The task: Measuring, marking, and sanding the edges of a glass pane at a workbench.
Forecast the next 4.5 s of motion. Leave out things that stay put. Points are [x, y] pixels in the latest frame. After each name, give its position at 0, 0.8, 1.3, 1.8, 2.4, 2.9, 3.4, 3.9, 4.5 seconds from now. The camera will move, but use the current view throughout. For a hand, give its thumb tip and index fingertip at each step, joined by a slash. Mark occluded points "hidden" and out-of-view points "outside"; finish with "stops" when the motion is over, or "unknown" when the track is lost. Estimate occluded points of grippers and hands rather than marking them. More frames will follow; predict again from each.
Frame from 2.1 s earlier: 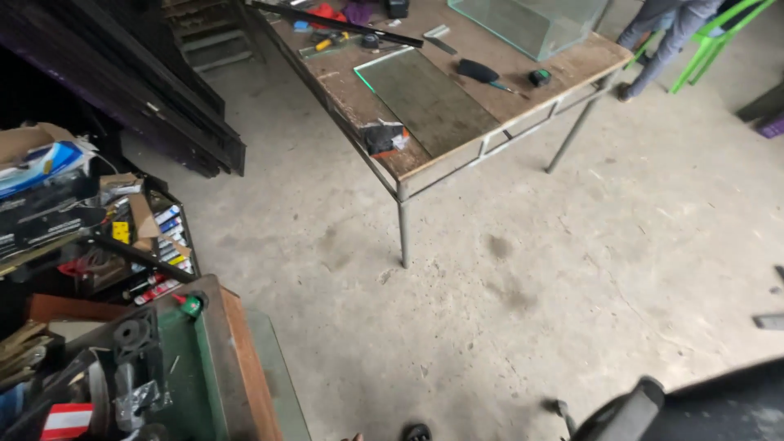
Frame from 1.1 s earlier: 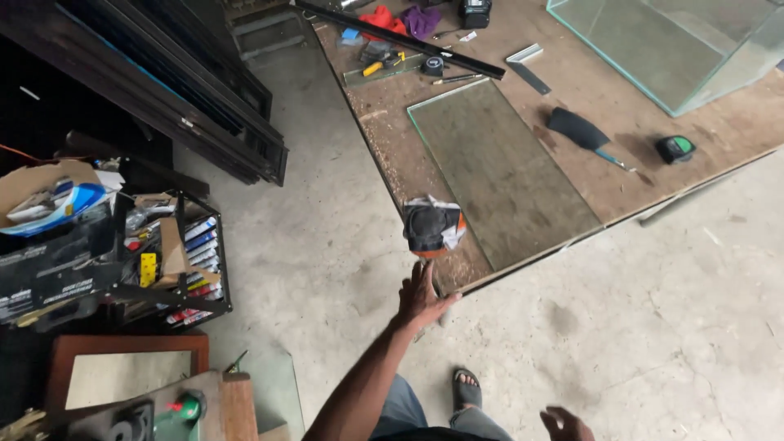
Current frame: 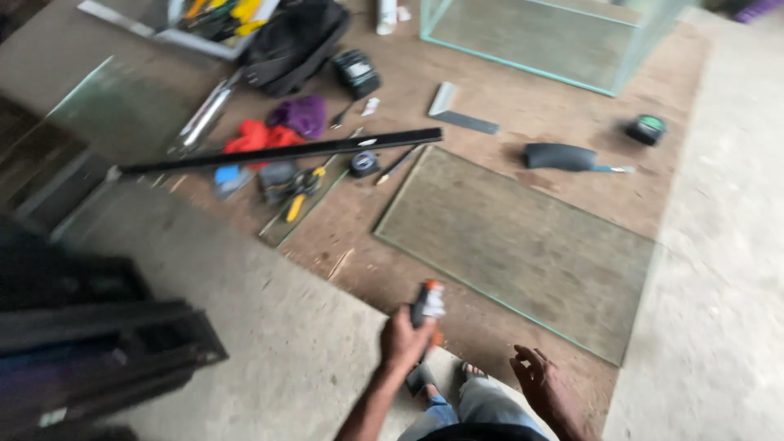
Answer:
black, white and orange cloth bundle: [426, 306] [319, 239] [318, 238] [320, 237] [323, 202] [323, 214] stops
round black and silver tape measure: [364, 163] [364, 163] [364, 163] [364, 163] [364, 163] [374, 163] [359, 231] [414, 299] [480, 325]
left hand: [432, 321]/[418, 317] [387, 253]/[356, 240] [390, 250]/[355, 237] [334, 260]/[305, 230] [312, 214]/[312, 207] [370, 170]/[374, 152] [362, 230]/[360, 208] [420, 273]/[437, 293] [494, 334]/[496, 316]
right hand: [513, 361]/[512, 350] [586, 251]/[574, 241] [460, 302]/[455, 295] [424, 302]/[419, 309] [426, 307]/[428, 324] [428, 328]/[434, 317] [402, 266]/[408, 259] [428, 289]/[427, 278] [488, 323]/[490, 320]

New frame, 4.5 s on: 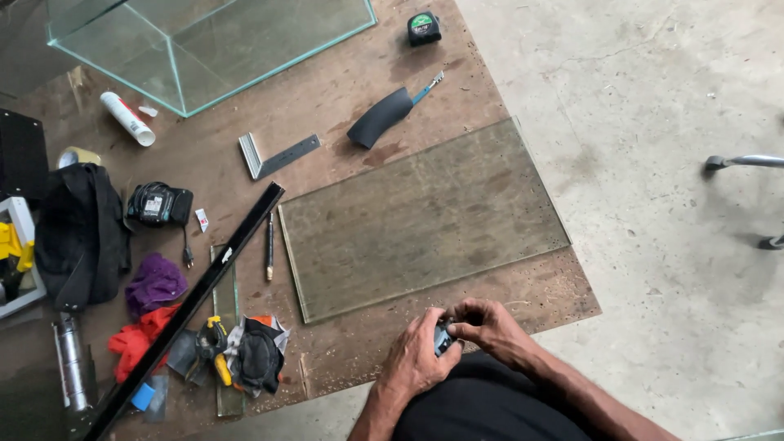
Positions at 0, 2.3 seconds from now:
round black and silver tape measure: [443, 336] [291, 316]
left hand: [456, 345]/[447, 320] [300, 313]/[301, 313]
right hand: [448, 329]/[448, 322] [583, 202]/[589, 214]

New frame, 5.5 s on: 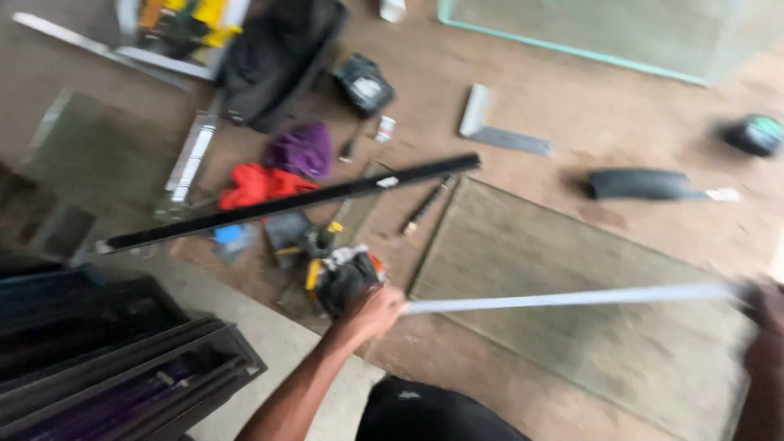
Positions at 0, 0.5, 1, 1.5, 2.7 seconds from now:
round black and silver tape measure: [385, 306] [373, 412] [370, 429] [371, 423] outside
left hand: [399, 310]/[394, 317] [385, 399]/[383, 417] [381, 417]/[383, 425] [380, 409]/[383, 426] outside
right hand: [734, 287]/[739, 282] [596, 354]/[591, 339] [602, 409]/[593, 392] outside/[568, 430] outside

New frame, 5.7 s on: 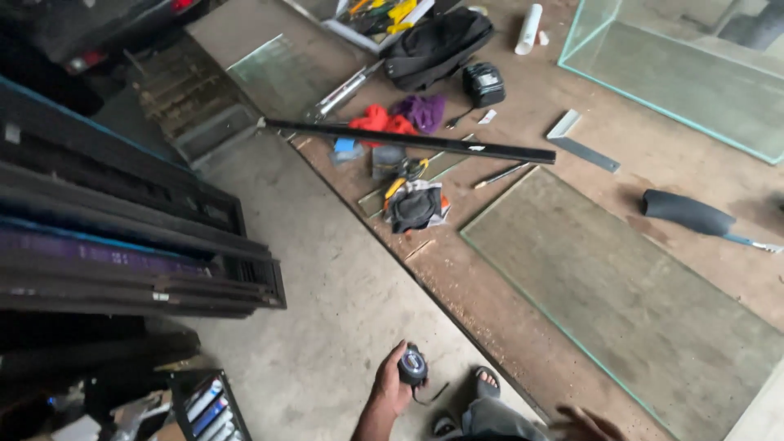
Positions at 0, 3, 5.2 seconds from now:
round black and silver tape measure: [412, 366] [455, 176] [455, 176]
large gray sandpaper sheet with yellow-brown back: [388, 162] [376, 141] [554, 356]
left hand: [405, 341]/[411, 348] [365, 137]/[361, 146] [356, 176]/[339, 173]
right hand: [575, 408]/[557, 406] [529, 360]/[532, 364] [574, 343]/[555, 341]

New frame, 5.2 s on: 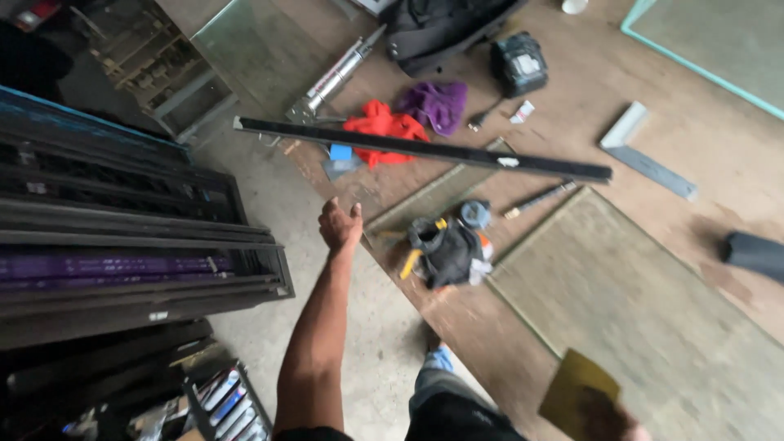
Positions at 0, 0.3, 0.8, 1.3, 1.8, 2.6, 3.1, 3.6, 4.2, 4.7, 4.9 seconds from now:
rectangular glass pane: [643, 325] [643, 325] [643, 325] [643, 325] [643, 325] [643, 325] [643, 325] [662, 373] [675, 392] [651, 375] [646, 364]
large gray sandpaper sheet with yellow-brown back: [579, 394] [497, 332] [506, 311] [539, 316] [603, 349] outside outside outside outside outside outside
small gray sandpaper piece: [343, 167] [348, 163] [352, 168] [386, 182] [582, 345] [545, 400] [525, 378] stops
left hand: [357, 205]/[336, 198] [355, 178]/[336, 158] [354, 173]/[351, 177] [388, 210]/[395, 201] [557, 344]/[545, 317] [532, 381]/[529, 367] [539, 263]/[507, 236] [538, 262]/[517, 250] [582, 240]/[558, 236] [603, 219]/[579, 215] [605, 203]/[587, 209]
right hand: [606, 390]/[583, 383] [509, 337]/[505, 326] [489, 316]/[488, 310] [538, 326]/[533, 323] [602, 340]/[589, 354] outside outside outside outside outside outside

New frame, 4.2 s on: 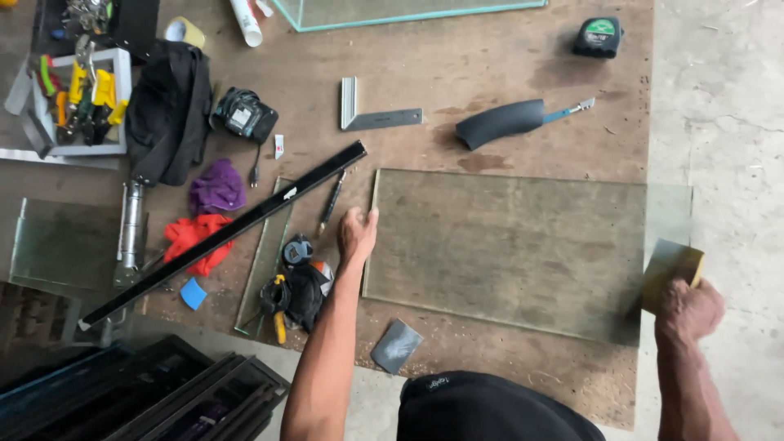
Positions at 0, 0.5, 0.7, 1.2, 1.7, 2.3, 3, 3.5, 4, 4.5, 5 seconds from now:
rectangular glass pane: [527, 255] [506, 256] [495, 252] [505, 221] [526, 216] [508, 263] [531, 255] [532, 246] [527, 248] [533, 253] [533, 242]
large gray sandpaper sheet with yellow-brown back: [671, 277] [663, 280] [665, 284] [712, 260] [742, 246] [753, 289] outside outside outside outside outside
left hand: [375, 211]/[364, 218] [383, 180]/[373, 186] [370, 172]/[369, 181] [332, 177]/[334, 183] [331, 202]/[331, 208] [597, 356]/[549, 238] [652, 283]/[603, 259] [655, 276]/[610, 254] [653, 281]/[605, 257] [661, 284]/[610, 263] [658, 275]/[616, 258]
right hand: [698, 309]/[685, 314] [669, 294]/[668, 299] [684, 283]/[666, 293] [732, 255]/[700, 265] [765, 248]/[729, 240] [771, 295]/[724, 276] outside outside outside outside outside

